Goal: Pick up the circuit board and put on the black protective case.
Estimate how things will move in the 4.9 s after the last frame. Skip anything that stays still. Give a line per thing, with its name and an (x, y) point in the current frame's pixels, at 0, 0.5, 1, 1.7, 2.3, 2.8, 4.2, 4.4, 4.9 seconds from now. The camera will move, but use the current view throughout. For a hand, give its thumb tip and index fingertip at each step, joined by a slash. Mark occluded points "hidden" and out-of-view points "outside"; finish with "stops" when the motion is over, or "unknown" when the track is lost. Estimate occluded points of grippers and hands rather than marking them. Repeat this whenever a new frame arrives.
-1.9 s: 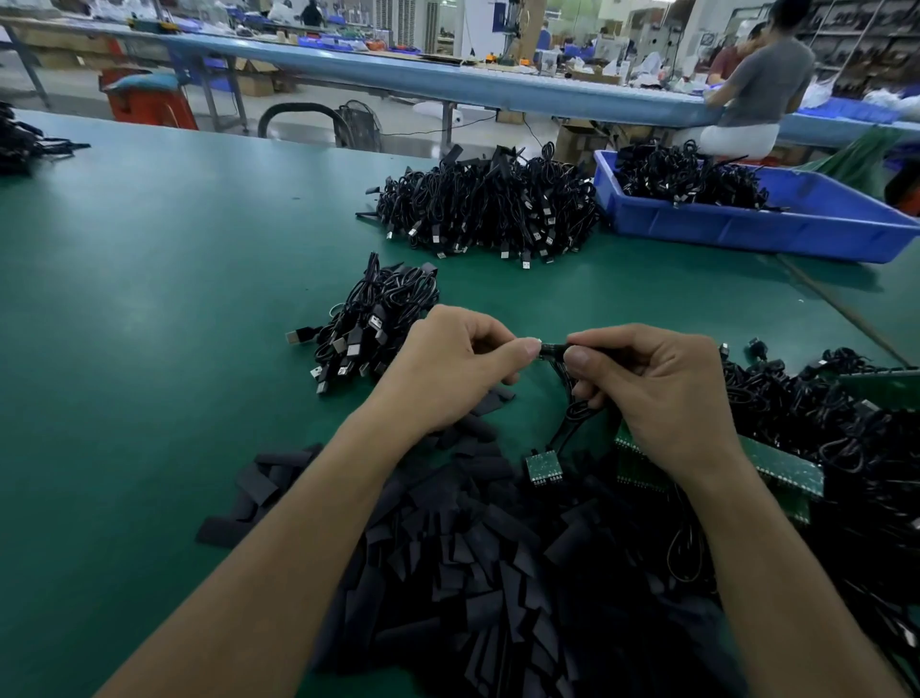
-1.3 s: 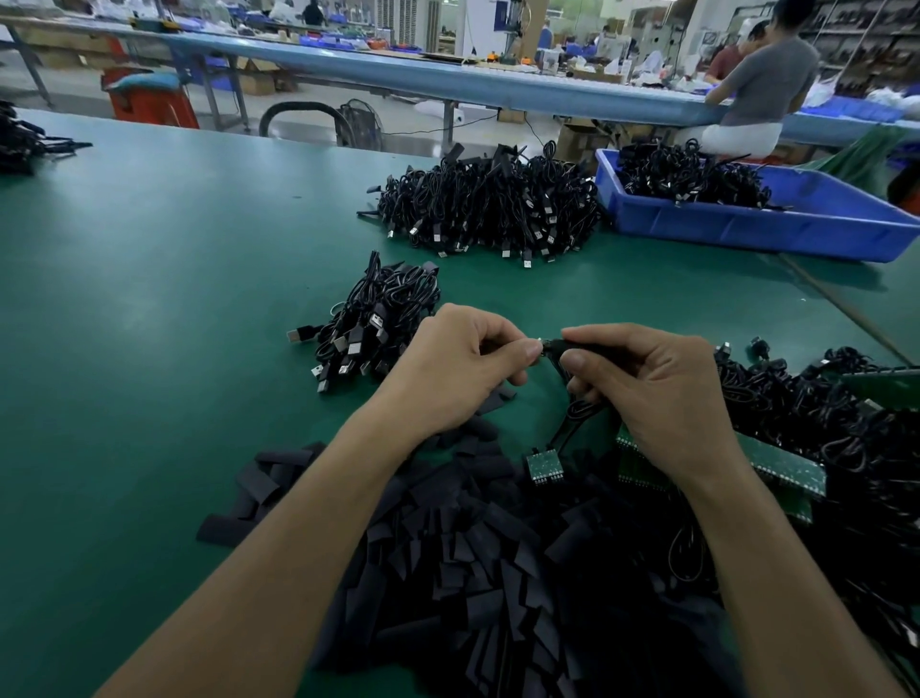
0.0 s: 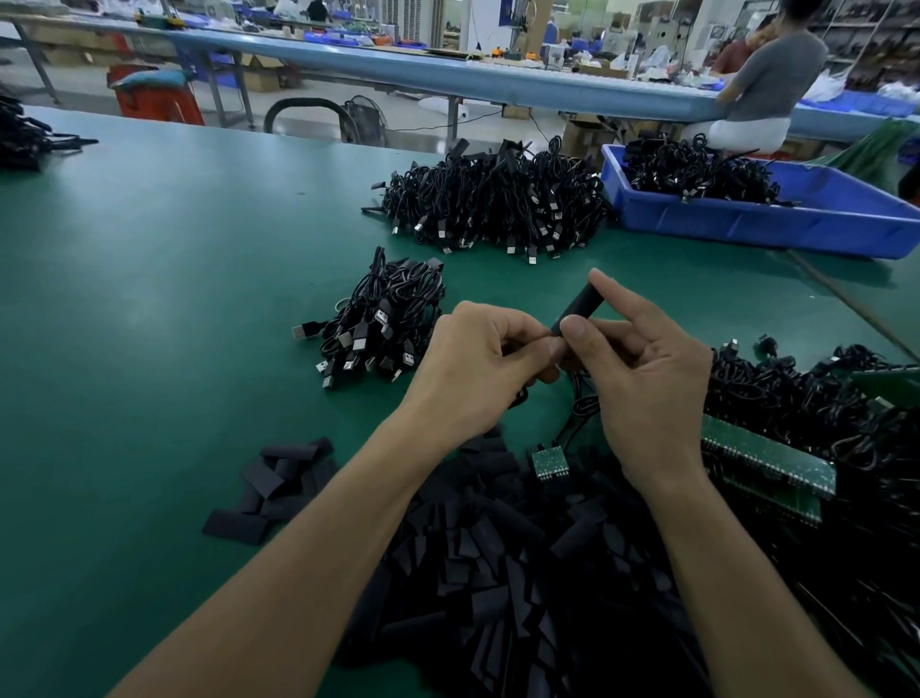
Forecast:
black USB cable with small circuit board: (549, 343) (533, 366) (444, 269) hidden hidden hidden hidden hidden hidden
black protective sleeve: (578, 308) (629, 296) (542, 276) (436, 252) stops
black USB cable with small circuit board: (542, 463) (542, 463) (542, 463) (551, 358) (548, 368) (530, 347) (524, 336) (516, 339) (531, 332)
black USB cable with small circuit board: (558, 461) (558, 461) (559, 462) (568, 357) (566, 368) (585, 345) (581, 409) stops
black protective sleeve: hidden hidden hidden hidden hidden hidden (515, 455) (528, 389) (592, 344)
left hand: (557, 337)/(560, 355) (550, 392)/(542, 347) (465, 266)/(440, 242) (542, 322)/(526, 328) (559, 344)/(554, 363) (530, 311)/(544, 332) (514, 335)/(505, 324) (495, 330)/(499, 324) (513, 326)/(512, 329)
right hand: (565, 314)/(597, 262) (618, 293)/(648, 279) (563, 495)/(532, 439) (557, 351)/(569, 343) (564, 362)/(553, 356) (585, 332)/(583, 327) (491, 467)/(500, 456) (533, 392)/(543, 392) (561, 343)/(561, 315)

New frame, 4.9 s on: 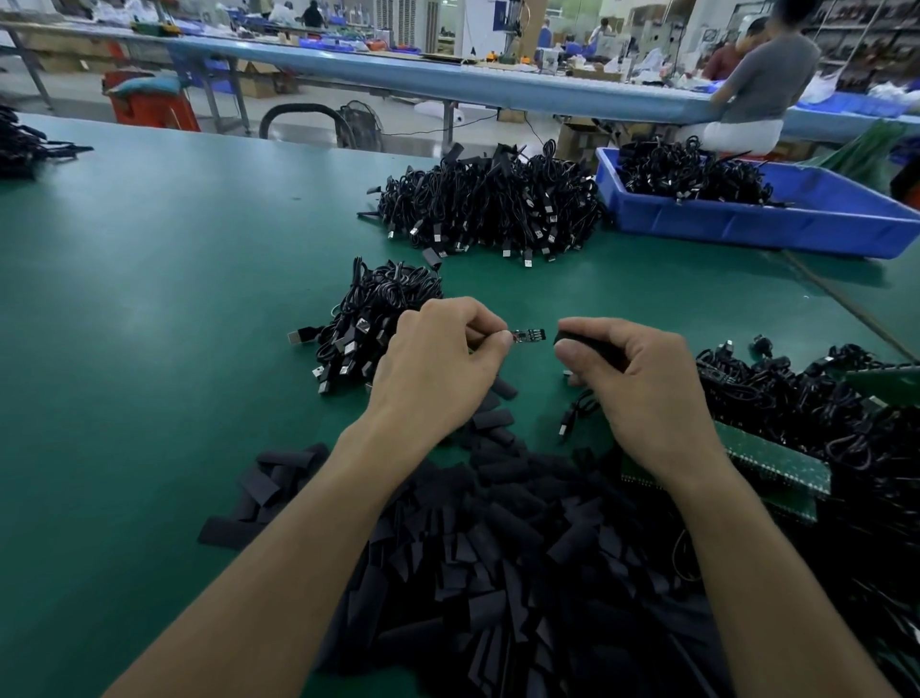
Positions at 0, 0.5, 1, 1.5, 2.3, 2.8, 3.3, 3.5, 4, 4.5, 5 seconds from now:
black USB cable with small circuit board: (526, 335) (536, 338) (541, 339) (538, 352) (543, 356) (539, 355) (539, 357) (541, 360) (536, 345) (529, 338) (525, 328)
black protective sleeve: (586, 347) (589, 349) (593, 350) (584, 358) (582, 359) (575, 355) (577, 358) (576, 360) (566, 325) (560, 314) (616, 300)
left hand: (508, 330)/(507, 333) (520, 333)/(525, 344) (520, 337)/(525, 350) (518, 350)/(527, 349) (523, 355)/(534, 358) (536, 357)/(522, 373) (527, 357)/(527, 378) (531, 359)/(532, 380) (526, 349)/(532, 366) (528, 340)/(538, 350) (530, 347)/(515, 364)
right hand: (556, 347)/(556, 318) (556, 349)/(561, 320) (560, 345)/(563, 324) (551, 365)/(555, 328) (560, 373)/(570, 348) (555, 362)/(565, 343) (561, 359)/(560, 344) (552, 364)/(556, 339) (579, 315)/(593, 289) (557, 319)/(584, 278) (618, 299)/(650, 269)

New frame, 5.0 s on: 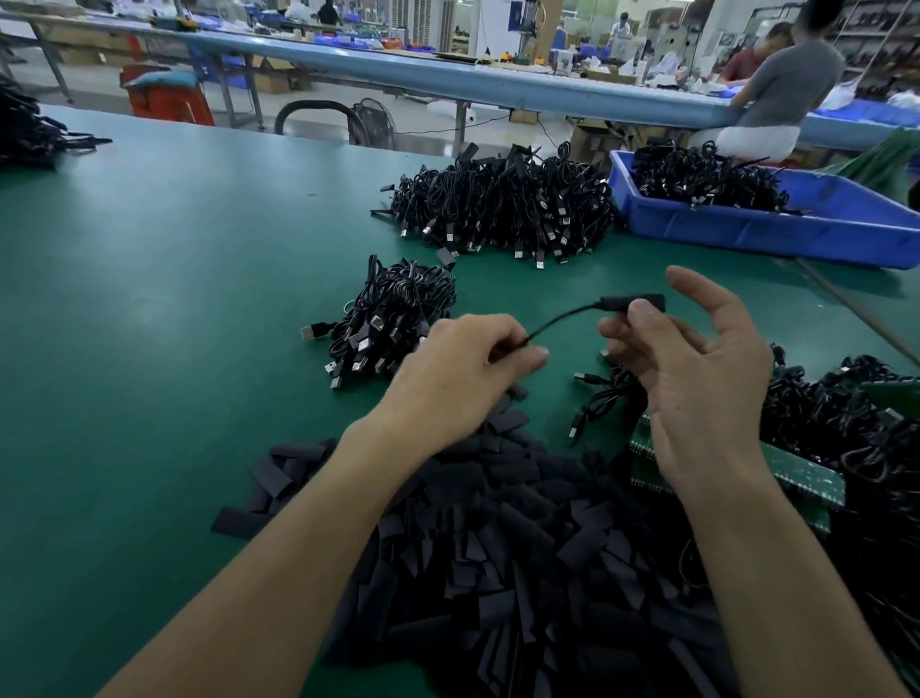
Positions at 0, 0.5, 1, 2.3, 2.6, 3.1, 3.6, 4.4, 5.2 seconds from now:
black USB cable with small circuit board: (539, 330) (411, 281) hidden hidden hidden hidden hidden hidden hidden
black USB cable with small circuit board: (601, 402) (601, 402) (629, 382) (555, 348) (513, 386) (508, 361) (508, 361) (531, 354) (533, 344)
black protective sleeve: hidden hidden hidden hidden hidden hidden (530, 444) (587, 357) (587, 356)
left hand: (544, 348)/(528, 365) (431, 264)/(395, 258) (485, 297)/(486, 304) (493, 324)/(509, 345) (495, 342)/(510, 368) (502, 342)/(499, 356) (489, 355)/(503, 345) (502, 347)/(518, 352) (510, 340)/(527, 352)
right hand: (635, 303)/(668, 274) (660, 388)/(647, 365) (671, 380)/(640, 372) (563, 372)/(560, 351) (526, 398)/(514, 377) (520, 487)/(517, 448) (521, 447)/(507, 442) (568, 359)/(560, 338) (557, 351)/(556, 336)

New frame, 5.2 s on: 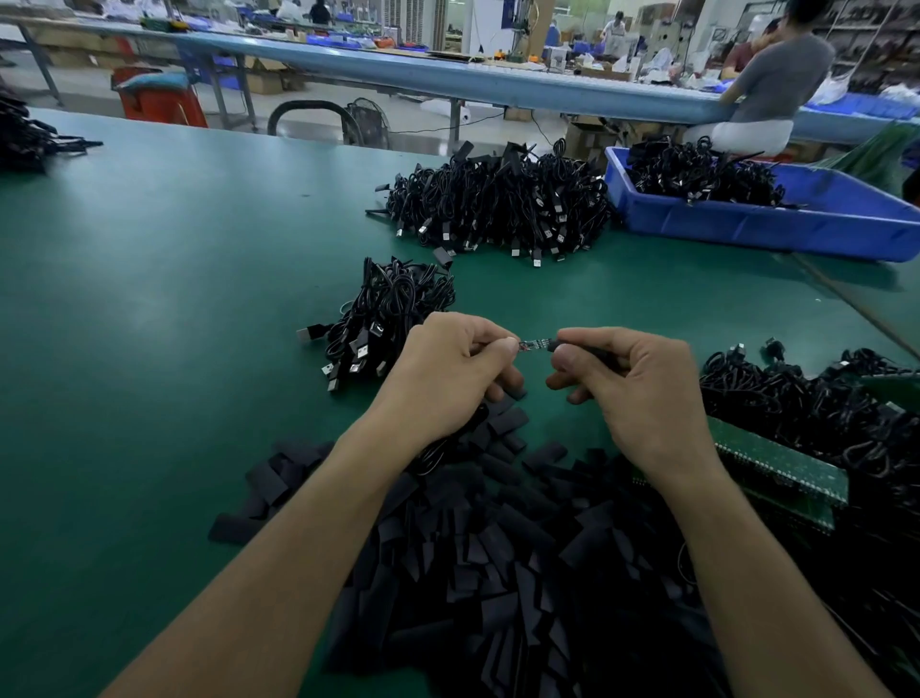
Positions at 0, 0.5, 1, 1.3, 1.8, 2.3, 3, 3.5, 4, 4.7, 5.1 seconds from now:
black USB cable with small circuit board: (533, 344) (534, 353) (532, 364) (535, 356) (539, 361) (536, 370) (530, 345) (535, 335) (540, 328) (452, 261) (438, 273)
black protective sleeve: (586, 354) (581, 359) (576, 372) (574, 363) (582, 365) (574, 373) (558, 324) (561, 314) (569, 308) (497, 176) hidden
green circuit board strip with cables: (747, 449) (747, 449) (747, 449) (747, 449) (747, 449) (747, 449) (747, 449) (747, 449) (747, 449) (747, 449) (695, 422)
left hand: (509, 339)/(526, 352) (511, 350)/(529, 354) (510, 351)/(527, 359) (522, 352)/(528, 350) (530, 359)/(529, 373) (535, 366)/(519, 384) (520, 348)/(527, 364) (530, 339)/(534, 349) (541, 333)/(543, 339) (484, 287)/(452, 247) (448, 259)/(422, 241)
right hand: (556, 350)/(555, 334) (553, 363)/(553, 336) (554, 382)/(546, 357) (547, 367)/(544, 345) (557, 371)/(554, 343) (549, 375)/(546, 353) (548, 335)/(583, 283) (552, 326)/(583, 272) (565, 316)/(591, 275) (564, 370)/(568, 336) (660, 434)/(653, 387)

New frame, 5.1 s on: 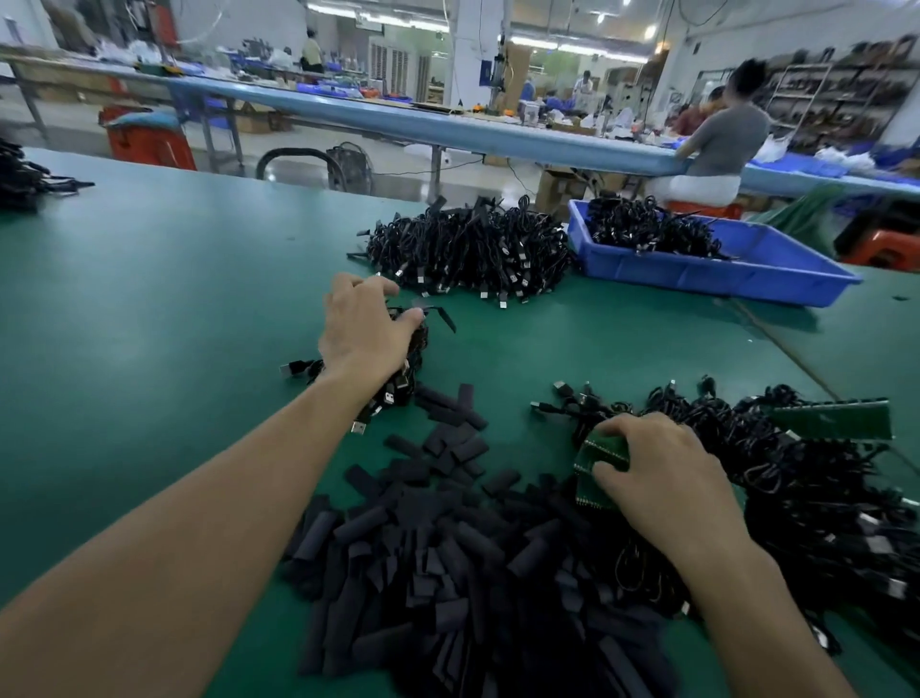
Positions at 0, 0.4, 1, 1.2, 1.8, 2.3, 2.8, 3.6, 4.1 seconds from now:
green circuit board strip with cables: (618, 448) (640, 409) (574, 357) (571, 378) (543, 401) (632, 287) (532, 417) (513, 438) (513, 438)
black USB cable with small circuit board: hidden hidden (540, 348) (529, 373) (525, 395) (424, 282) (461, 340) (465, 376) (494, 392)
black protective sleeve: hidden hidden hidden hidden hidden hidden hidden (445, 472) (537, 414)
left hand: (418, 305)/(395, 288) (485, 366)/(488, 366) (493, 333)/(498, 339) (531, 370)/(513, 356) (526, 383)/(536, 395) (416, 279)/(430, 285) (457, 323)/(465, 320) (454, 377)/(467, 362) (471, 391)/(491, 367)
right hand: (597, 459)/(593, 418) (642, 389)/(633, 391) (573, 331)/(559, 325) (545, 368)/(535, 362) (533, 398)/(530, 396) (624, 275)/(634, 263) (517, 421)/(517, 412) (443, 482)/(444, 478) (530, 414)/(523, 392)

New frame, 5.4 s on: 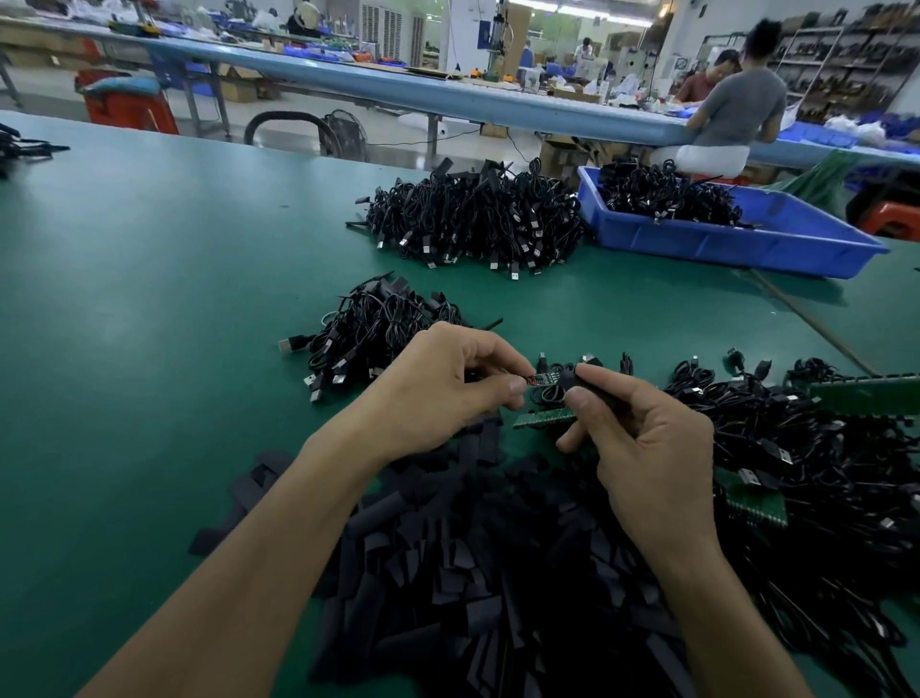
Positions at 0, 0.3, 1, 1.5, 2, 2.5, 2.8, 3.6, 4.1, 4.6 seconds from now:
black USB cable with small circuit board: (542, 380) (544, 390) (543, 401) (555, 399) (552, 401) (557, 401) (551, 418) (555, 413) (555, 420) (555, 420)
black protective sleeve: (592, 393) (592, 400) (591, 417) (606, 414) (601, 419) (604, 416) (596, 428) (599, 427) (595, 431) (595, 417)
left hand: (519, 376)/(532, 376) (516, 388)/(529, 384) (523, 392)/(537, 387) (527, 393)/(538, 395) (522, 398)/(534, 398) (532, 402)/(537, 403) (530, 413)/(542, 409) (544, 405)/(527, 425) (547, 416)/(527, 437) (551, 415)/(542, 439)
right hand: (576, 389)/(577, 365) (575, 402)/(571, 376) (572, 430)/(569, 395) (583, 418)/(582, 393) (581, 429)/(581, 398) (577, 417)/(586, 390) (571, 434)/(573, 406) (576, 428)/(578, 408) (573, 427)/(571, 413) (580, 416)/(603, 374)

